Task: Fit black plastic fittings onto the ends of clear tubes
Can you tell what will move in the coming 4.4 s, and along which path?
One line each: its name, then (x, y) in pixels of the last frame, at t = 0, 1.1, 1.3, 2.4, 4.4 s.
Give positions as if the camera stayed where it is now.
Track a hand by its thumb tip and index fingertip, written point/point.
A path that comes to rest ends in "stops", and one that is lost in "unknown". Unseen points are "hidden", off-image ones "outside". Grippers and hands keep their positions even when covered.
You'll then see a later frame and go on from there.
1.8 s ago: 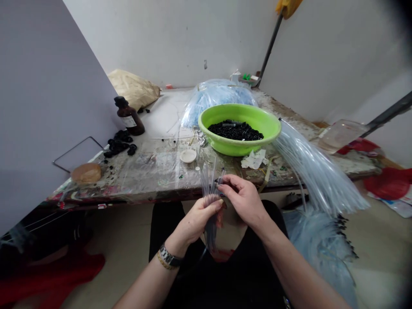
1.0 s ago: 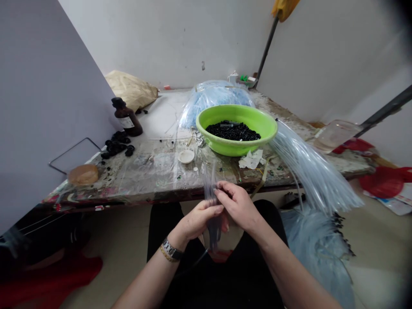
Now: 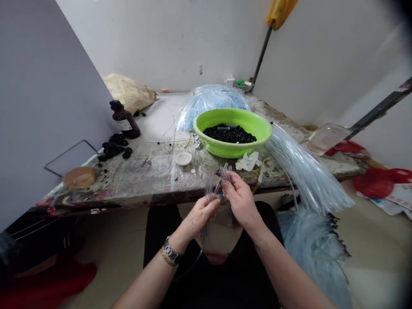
bundle of clear tubes: (214, 196) (216, 201) (215, 201) (218, 197) (206, 219)
left hand: (221, 199)/(221, 205) (217, 196)/(220, 210) (221, 198)/(219, 212) (228, 208)/(231, 214) (214, 238)/(211, 244)
right hand: (221, 180)/(218, 180) (225, 184)/(225, 189) (222, 189)/(224, 195) (218, 197)/(222, 202) (200, 217)/(197, 214)

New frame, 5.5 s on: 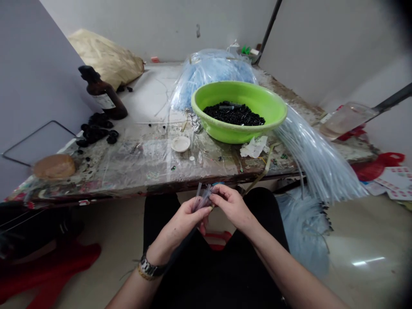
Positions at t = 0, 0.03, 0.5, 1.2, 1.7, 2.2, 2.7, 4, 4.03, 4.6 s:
bundle of clear tubes: (202, 203) (201, 201) (185, 196) (178, 190) (172, 187) (172, 187) (170, 185) (167, 187) stops
small black plastic fitting: hidden hidden (221, 156) (220, 155) (202, 148) (199, 149) (196, 152) (181, 143) (180, 143) (177, 148)
left hand: (214, 209)/(210, 212) (213, 207)/(209, 211) (198, 194)/(194, 201) (189, 189)/(187, 194) (182, 184)/(182, 194) (182, 186)/(181, 193) (179, 182)/(178, 191) stops
right hand: (209, 196)/(208, 198) (209, 196)/(208, 197) (225, 158)/(219, 156) (221, 158)/(219, 159) (204, 151)/(201, 152) (200, 152)/(197, 153) (198, 153)/(198, 158) (183, 144)/(183, 148) (182, 144)/(182, 148) (178, 143)/(179, 148)

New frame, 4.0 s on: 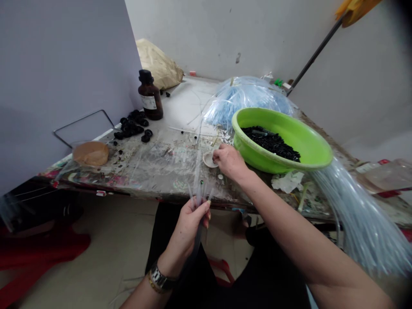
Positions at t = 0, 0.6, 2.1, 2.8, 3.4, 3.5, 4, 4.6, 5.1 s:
bundle of clear tubes: (199, 202) (199, 203) (210, 216) (213, 218) (221, 225) (223, 225) (243, 225) (246, 215) (243, 211)
small black plastic fitting: (214, 157) (216, 163) (242, 205) (241, 214) (249, 218) (252, 221) (275, 227) (270, 218) (266, 209)
left hand: (212, 201)/(208, 209) (211, 201)/(209, 207) (227, 217)/(227, 215) (231, 220)/(229, 222) (241, 227)/(239, 225) (245, 228)/(241, 226) (266, 230)/(262, 232) (269, 221)/(265, 226) (264, 214)/(257, 214)
right hand: (216, 159)/(214, 162) (219, 159)/(217, 164) (244, 208)/(247, 215) (244, 216)/(246, 223) (256, 223)/(249, 218) (262, 224)/(254, 210) (283, 231)/(280, 238) (276, 223)/(277, 233) (274, 215)/(266, 199)

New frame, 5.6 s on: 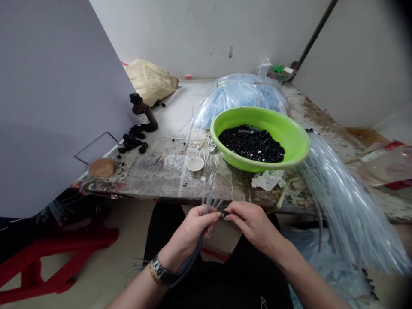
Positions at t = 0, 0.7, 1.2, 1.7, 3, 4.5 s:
bundle of clear tubes: (205, 214) (206, 208) (201, 212) (196, 216) (192, 217) (193, 215)
small black plastic fitting: (224, 213) (222, 205) (217, 211) (211, 214) (208, 215) hidden
handful of black plastic fittings: hidden hidden hidden hidden (264, 135) (220, 170)
left hand: (221, 214)/(216, 220) (220, 208)/(216, 212) (213, 214)/(211, 218) (209, 217)/(206, 221) (205, 220)/(203, 221) (205, 216)/(203, 218)
right hand: (226, 215)/(228, 222) (233, 205)/(226, 195) (238, 151)/(236, 145) (233, 159)/(230, 154) (262, 125)/(264, 126) (218, 172)/(217, 170)

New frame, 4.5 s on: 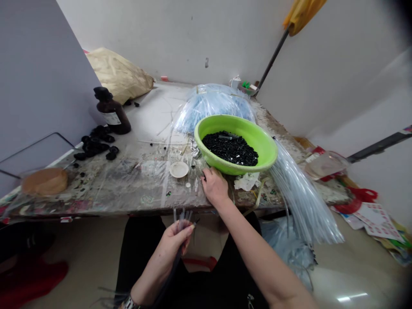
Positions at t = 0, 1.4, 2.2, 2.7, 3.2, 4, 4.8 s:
bundle of clear tubes: (181, 227) (180, 218) (187, 219) (189, 219) (181, 217) (168, 218) (167, 220)
small black plastic fitting: hidden (224, 183) (209, 203) (213, 204) (209, 178) (186, 168) (180, 169)
left hand: (196, 226)/(192, 229) (195, 217)/(191, 219) (199, 219)/(199, 222) (201, 220)/(200, 222) (194, 215)/(193, 217) (180, 214)/(180, 217) (179, 216)/(179, 219)
right hand: (203, 177)/(203, 176) (221, 186)/(222, 185) (209, 206)/(210, 205) (213, 208)/(213, 209) (211, 183)/(211, 182) (188, 168)/(187, 172) (183, 169)/(183, 173)

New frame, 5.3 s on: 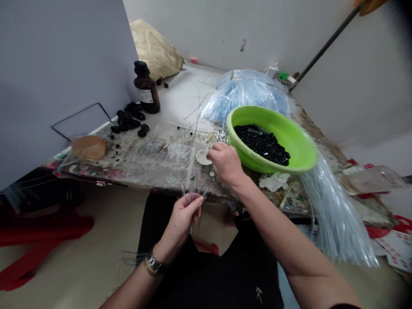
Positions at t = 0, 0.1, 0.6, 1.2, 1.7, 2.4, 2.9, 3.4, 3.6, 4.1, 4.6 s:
bundle of clear tubes: (191, 200) (190, 201) (198, 202) (202, 205) (204, 209) (208, 212) (209, 211) (212, 212) (212, 213) (216, 215) (211, 208)
small black plastic fitting: (207, 156) (209, 159) (221, 189) (225, 195) (228, 201) (229, 208) (228, 208) (231, 213) (232, 214) (232, 216) (227, 208)
left hand: (203, 199)/(202, 202) (204, 199)/(202, 201) (210, 202)/(207, 203) (214, 206)/(212, 207) (217, 209)/(218, 211) (220, 212)/(221, 220) (222, 213)/(221, 218) (226, 216)/(224, 221) (228, 217)/(227, 220) (230, 219)/(228, 224) (224, 211)/(223, 215)
right hand: (211, 155)/(209, 158) (212, 158)/(210, 162) (225, 189)/(226, 195) (228, 194)/(230, 200) (232, 201)/(235, 208) (234, 207)/(238, 215) (235, 207)/(236, 213) (236, 211)/(237, 218) (237, 214)/(239, 221) (237, 218)/(237, 226) (233, 220)/(229, 206)

